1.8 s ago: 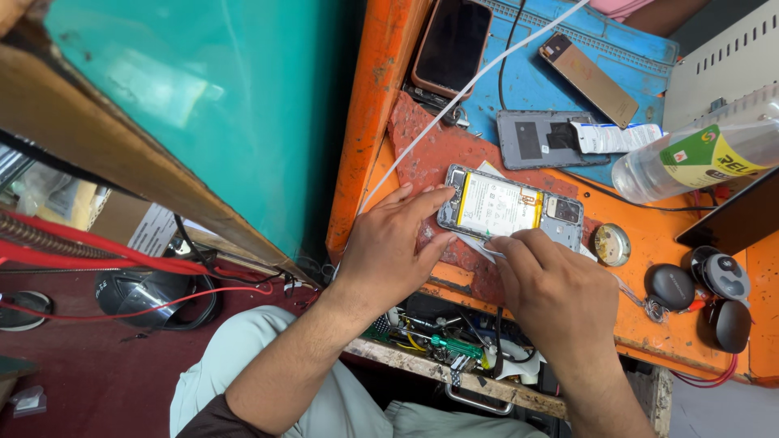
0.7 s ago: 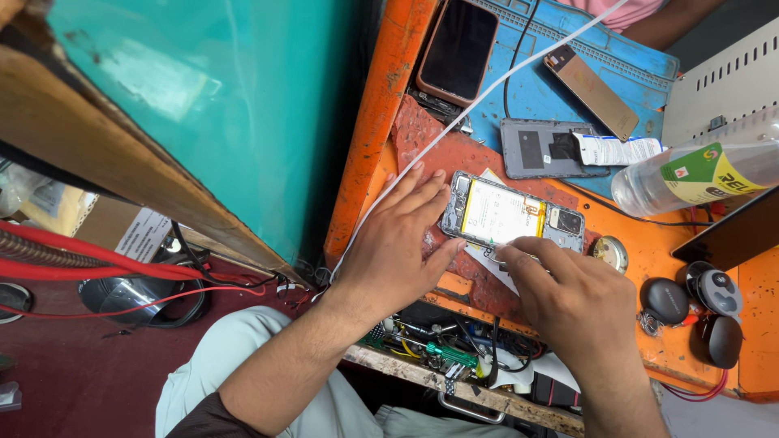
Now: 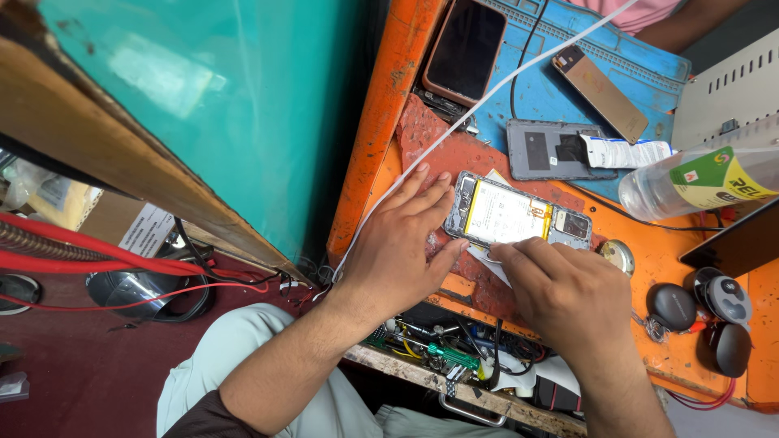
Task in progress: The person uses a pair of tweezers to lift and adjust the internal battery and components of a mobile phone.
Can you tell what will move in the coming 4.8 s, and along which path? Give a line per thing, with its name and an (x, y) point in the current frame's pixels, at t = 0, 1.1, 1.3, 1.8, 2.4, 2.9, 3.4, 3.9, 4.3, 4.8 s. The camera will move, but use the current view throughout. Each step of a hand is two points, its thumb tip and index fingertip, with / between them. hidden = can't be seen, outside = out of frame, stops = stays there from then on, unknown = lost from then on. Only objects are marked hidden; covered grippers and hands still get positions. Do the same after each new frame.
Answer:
curved metal tweezers: (489, 252) (490, 254) (489, 254) (485, 255) (545, 255) (542, 252) (537, 259) stops
left hand: (460, 245)/(447, 190) (458, 246)/(447, 194) (458, 246)/(447, 195) (457, 247)/(446, 196) (461, 247)/(450, 181) (483, 252)/(483, 246) (478, 251)/(473, 241) (469, 248)/(467, 237) (471, 242)/(465, 233) (486, 268)/(469, 263)
right hand: (506, 262)/(500, 256) (513, 275)/(498, 249) (509, 269)/(495, 248) (502, 262)/(497, 248) (531, 242)/(538, 237) (525, 241)/(535, 238) (519, 249)/(532, 247) stops

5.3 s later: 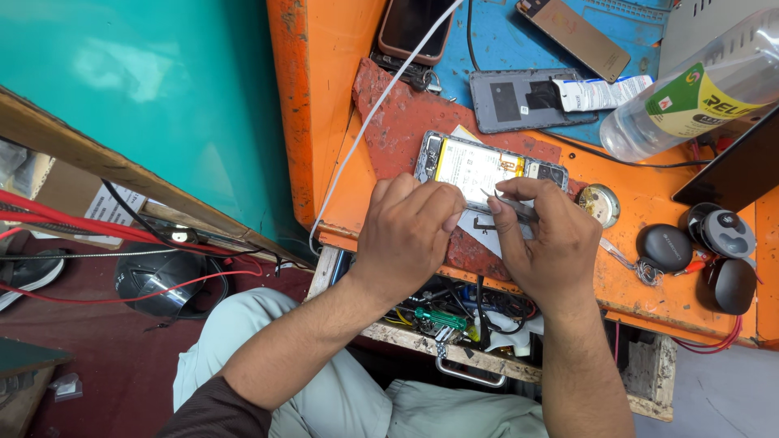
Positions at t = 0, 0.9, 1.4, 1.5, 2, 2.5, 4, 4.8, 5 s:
curved metal tweezers: (514, 206) (509, 211) (489, 215) (486, 214) (473, 215) (495, 217) (512, 213) (508, 215) (515, 217)
left hand: (448, 211)/(450, 217) (435, 237)/(459, 220) (438, 207)/(425, 148) (439, 208)/(419, 133) (444, 209)/(424, 139) (438, 206)/(428, 149) (461, 213)/(460, 195) (453, 204)/(447, 192) (436, 190)/(446, 174)
right hand: (492, 198)/(510, 191) (499, 202)/(505, 198) (486, 216)/(488, 208) (484, 216)/(484, 207) (479, 215)/(473, 205) (492, 219)/(469, 203) (487, 210)/(504, 186) (484, 212)/(500, 188) (488, 212)/(511, 195)

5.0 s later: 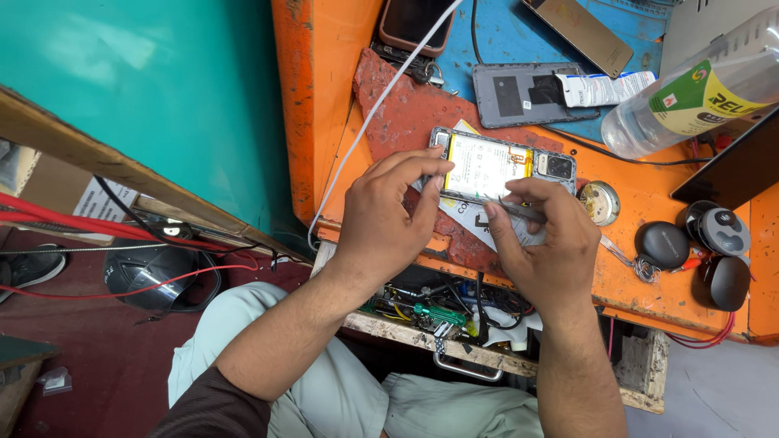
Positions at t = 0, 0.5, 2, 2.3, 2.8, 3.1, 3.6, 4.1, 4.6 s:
left hand: (439, 181)/(450, 165) (449, 202)/(464, 173) (452, 201)/(464, 178) (441, 197)/(445, 175) (422, 203)/(433, 187) (454, 203)/(451, 194) (433, 207)/(436, 205) (430, 192)/(428, 176) (441, 198)/(432, 182)

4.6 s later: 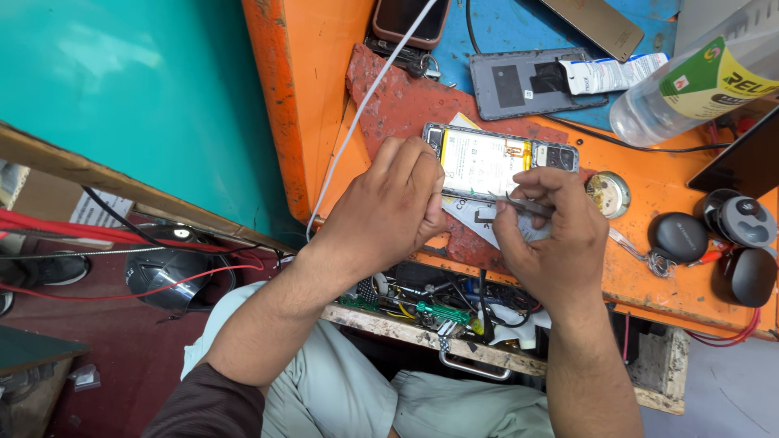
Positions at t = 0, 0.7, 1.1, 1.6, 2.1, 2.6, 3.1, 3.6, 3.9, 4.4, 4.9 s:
curved metal tweezers: (526, 204) (525, 204) (526, 206) (521, 204) (523, 203) (511, 198) (492, 191) (472, 198) (463, 196) (458, 196) (471, 192)
left hand: (441, 194)/(430, 176) (448, 195)/(443, 190) (452, 196)/(440, 185) (453, 193)/(437, 180) (429, 186)/(417, 188) (429, 189)/(433, 180) (442, 209)/(423, 112) (440, 195)/(433, 102) stops
right hand: (501, 200)/(525, 179) (500, 201)/(525, 180) (501, 201)/(525, 179) (497, 202)/(518, 176) (498, 200)/(522, 183) (501, 201)/(511, 189) (501, 197)/(503, 188) (484, 205)/(479, 192) (483, 204)/(471, 191) (476, 201)/(464, 191) (470, 189)/(465, 177)

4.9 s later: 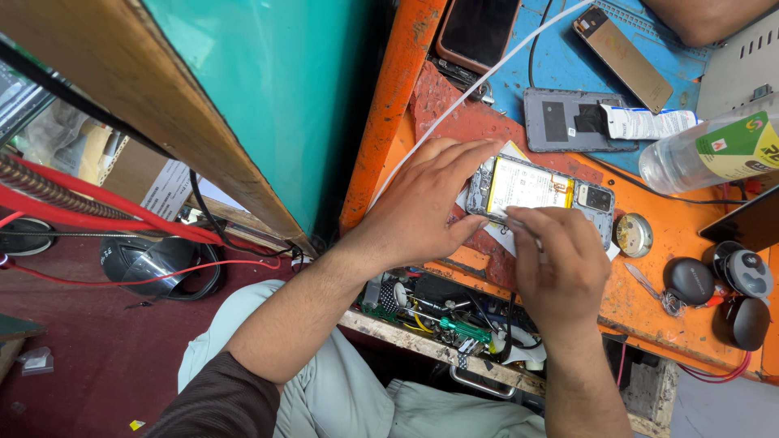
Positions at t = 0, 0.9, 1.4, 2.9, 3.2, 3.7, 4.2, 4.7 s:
curved metal tweezers: (516, 224) (550, 233) (550, 236) (548, 237) stops
left hand: (481, 223)/(498, 139) (501, 227)/(492, 216) (502, 223)/(488, 210) (495, 314)/(460, 282) (500, 299)/(473, 284) (495, 308)/(462, 286) (488, 231)/(489, 221) (495, 219)/(482, 207)
right hand: (514, 221)/(514, 210) (534, 224)/(543, 211) (532, 227)/(541, 209) (531, 228)/(543, 210) (530, 228)/(542, 210) (527, 228)/(542, 210) stops

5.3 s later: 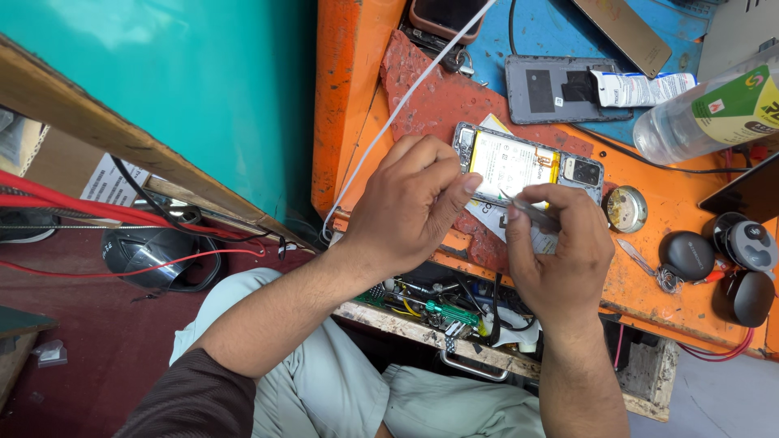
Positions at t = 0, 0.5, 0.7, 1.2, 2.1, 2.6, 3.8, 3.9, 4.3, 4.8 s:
curved metal tweezers: (532, 212) (488, 205) (484, 202) (482, 201) (468, 200) (490, 206) (473, 201) (479, 199) (476, 203) (461, 203)
left hand: (473, 183)/(458, 188) (469, 209)/(468, 105) (468, 199)/(468, 104) (465, 201)/(464, 104) (459, 200)/(464, 109) (466, 200)/(467, 106) (460, 200)/(465, 116) (464, 200)/(466, 111) (461, 198)/(465, 111) (458, 202)/(465, 115)
right hand: (515, 204)/(528, 194) (513, 213)/(497, 196) (507, 210)/(494, 196) (511, 218)/(492, 195) (491, 211)/(472, 191) (496, 211)/(494, 194) (489, 212)/(479, 190) (497, 208)/(487, 188) (500, 221)/(484, 193) (476, 220)/(475, 191)

